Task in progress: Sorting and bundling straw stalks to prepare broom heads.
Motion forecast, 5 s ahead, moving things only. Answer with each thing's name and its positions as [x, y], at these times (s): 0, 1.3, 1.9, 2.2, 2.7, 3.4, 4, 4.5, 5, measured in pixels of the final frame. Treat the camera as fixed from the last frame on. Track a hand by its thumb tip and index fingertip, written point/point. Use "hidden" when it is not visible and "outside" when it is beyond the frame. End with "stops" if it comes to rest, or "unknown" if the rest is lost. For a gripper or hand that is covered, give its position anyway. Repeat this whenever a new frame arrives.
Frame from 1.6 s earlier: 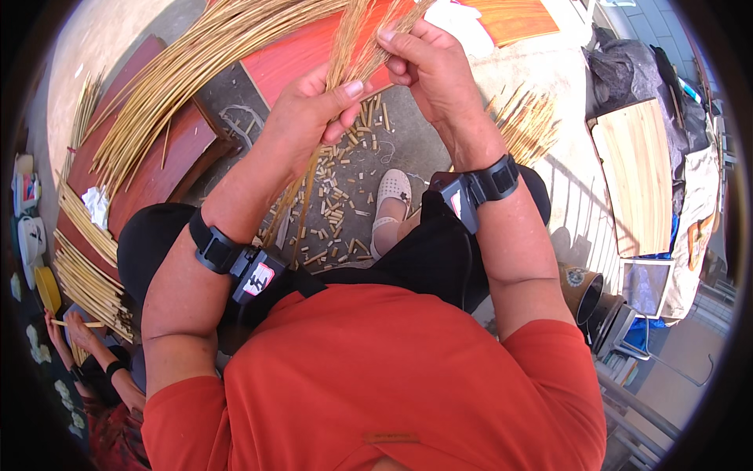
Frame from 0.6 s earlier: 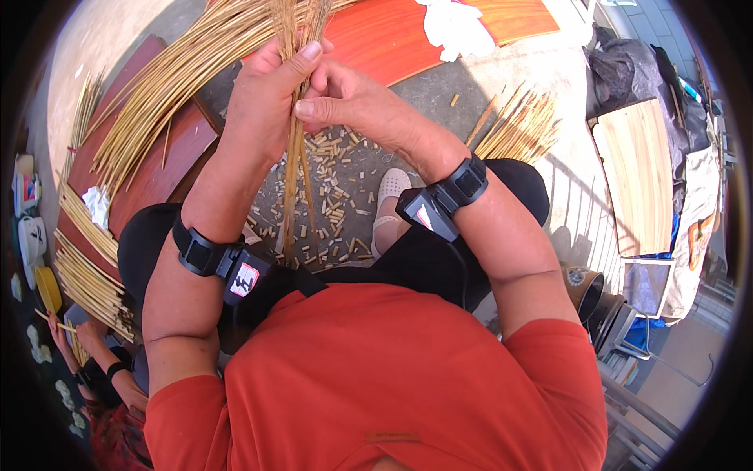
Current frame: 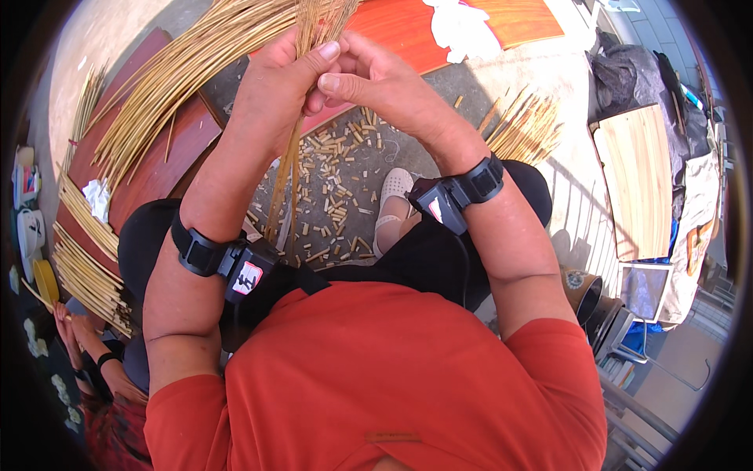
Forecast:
small bunch of straw stalks: [308, 73] [340, 78] [344, 83] [346, 84] [351, 88] [350, 94] [361, 81] [365, 83] [360, 87]
left hand: [335, 41]/[345, 38] [357, 81]/[362, 84] [358, 85]/[365, 96] [359, 84]/[367, 94] [366, 86]/[371, 96] [365, 90]/[372, 96] [381, 79]/[384, 88] [361, 56]/[384, 61] [355, 60]/[380, 69]
right hand: [319, 80]/[311, 55] [343, 59]/[335, 70] [343, 62]/[335, 80] [350, 62]/[345, 82] [359, 65]/[350, 84] [358, 73]/[346, 88] [369, 51]/[348, 58] [365, 38]/[345, 50] [361, 42]/[338, 54]

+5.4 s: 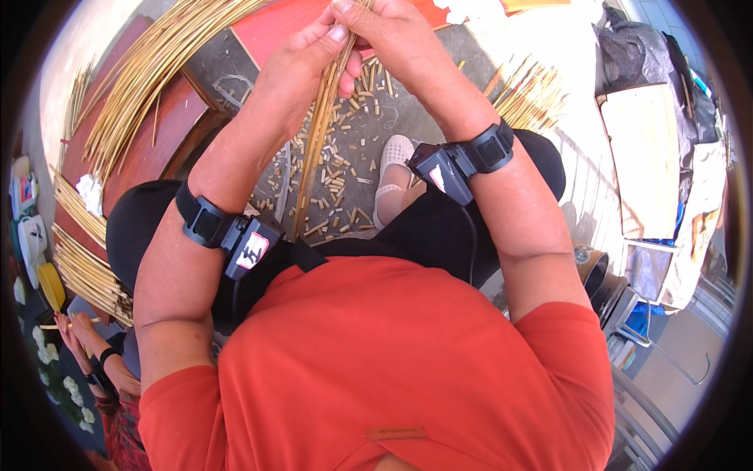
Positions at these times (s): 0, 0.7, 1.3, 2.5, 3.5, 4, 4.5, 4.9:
small bunch of straw stalks: [341, 49] [328, 52] [327, 51] [324, 57] [331, 44] [339, 51] [328, 51] [282, 31]
left hand: [346, 26]/[367, 31] [334, 24]/[353, 33] [330, 24]/[346, 29] [323, 33]/[345, 34] [329, 25]/[347, 31] [344, 25]/[360, 35] [342, 25]/[360, 30] outside
right hand: [340, 3]/[324, 27] [327, 20]/[324, 35] [328, 14]/[324, 33] [328, 26]/[328, 34] [335, 12]/[330, 27] [348, 6]/[344, 12] [343, 0]/[331, 11] [283, 75]/[298, 62]

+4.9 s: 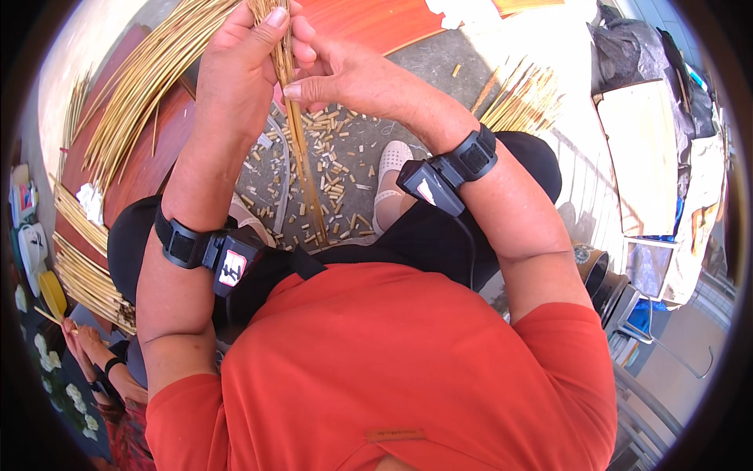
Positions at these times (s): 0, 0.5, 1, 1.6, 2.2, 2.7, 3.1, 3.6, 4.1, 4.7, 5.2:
small bunch of straw stalks: [279, 40] [270, 28] [273, 14] [299, 42] [116, 45] [129, 37] outside outside outside outside [416, 3]
left hand: [281, 8]/[300, 1] [244, 3]/[306, 3] [265, 2]/outside [299, 45]/[312, 34] [99, 35]/[105, 24] [131, 28]/[153, 13] [287, 42]/[299, 34] [339, 61]/[348, 54] [340, 72]/[339, 74] [352, 144]/[356, 147] [369, 120]/[375, 128]
right hand: [281, 85]/[295, 70] [287, 167]/[277, 152] [276, 78]/[271, 90] [279, 122]/[261, 132] [302, 70]/[305, 71] [279, 74]/[273, 84] [308, 66]/[300, 60] [326, 25]/[305, 29] [329, 33]/[321, 35] outside outside

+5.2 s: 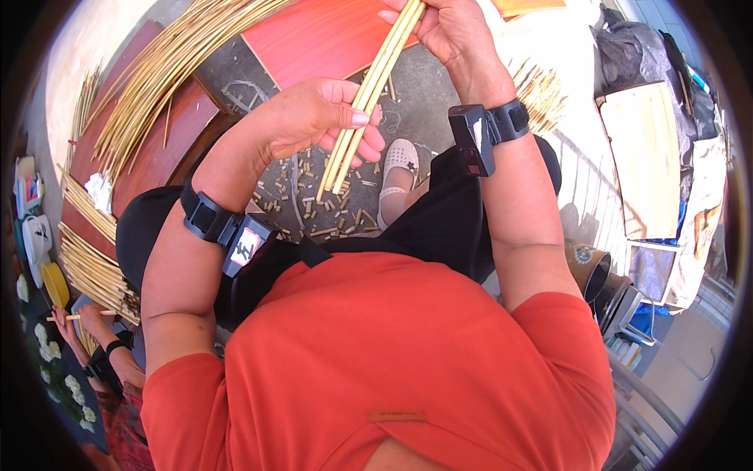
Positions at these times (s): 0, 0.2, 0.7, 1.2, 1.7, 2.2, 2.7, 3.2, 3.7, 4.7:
small bunch of straw stalks: [416, 5] [444, 3] [424, 3] [323, 11] [259, 8] [243, 11] [195, 22] [178, 26] [188, 33] [216, 36]
left hand: [372, 112]/[378, 119] [371, 113]/[379, 130] [335, 62]/[371, 94] [340, 53]/[350, 56] [294, 18]/[303, 15] [271, 18]/[282, 16] [199, 7]/[213, 3] [172, 16]/[189, 10] [169, 12]/[183, 7] [162, 8]/[174, 2]
right hand: outside outside outside outside [360, 23]/[300, 56] [304, 77]/[298, 93] [304, 93]/[305, 105] [306, 117]/[310, 126] [306, 108]/[315, 108] [331, 124]/[332, 134]

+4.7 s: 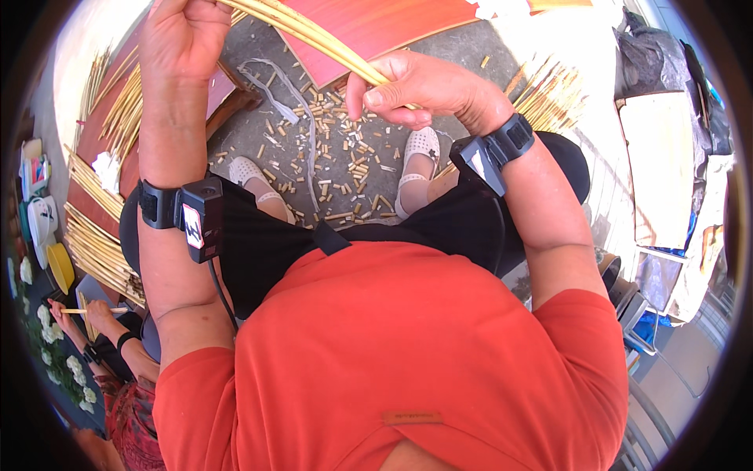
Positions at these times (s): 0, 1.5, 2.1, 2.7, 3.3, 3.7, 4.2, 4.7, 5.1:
small bunch of straw stalks: [241, 4] outside outside [660, 76] [546, 158] [528, 159] hidden hidden hidden
left hand: outside outside outside outside outside outside outside [295, 3]/[307, 5] [336, 24]/[332, 21]
right hand: [364, 104]/[362, 114] [346, 82]/[346, 84] [318, 80]/[325, 97] [607, 127]/[576, 100] [504, 196]/[500, 195] [475, 201]/[472, 201] [505, 193]/[501, 191] [648, 117]/[643, 102] outside

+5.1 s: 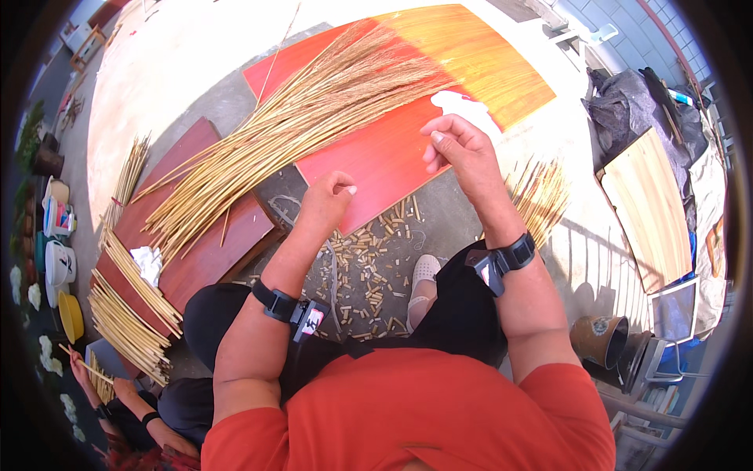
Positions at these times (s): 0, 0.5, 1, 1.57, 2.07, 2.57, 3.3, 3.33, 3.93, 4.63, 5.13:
three long straw stalks: hidden hidden [294, 153] [285, 165] [292, 155] [369, 181] [273, 180] [256, 186] [284, 199] [280, 193] [294, 160]
white cloth: [466, 111] [466, 111] [466, 111] [466, 111] [466, 111] [466, 111] [466, 111] [466, 111] [466, 111] [455, 104] [337, 225]
left hand: [352, 185]/[349, 180] [320, 174]/[306, 149] [306, 165]/[302, 154] [284, 171]/[285, 168] [298, 151]/[295, 148] [358, 188]/[374, 156] [273, 167]/[290, 149] [262, 168]/[281, 154] [304, 194]/[310, 201] [309, 190]/[315, 196] [346, 189]/[337, 156]
right hand: [431, 135]/[423, 136] [354, 239]/[354, 226] [357, 224]/[357, 216] [357, 220]/[355, 211] [361, 220]/[361, 209] [391, 154]/[359, 161] [382, 154]/[351, 167] [373, 162]/[342, 176] [481, 108]/[481, 106] [488, 87]/[491, 82] [374, 221]/[333, 202]

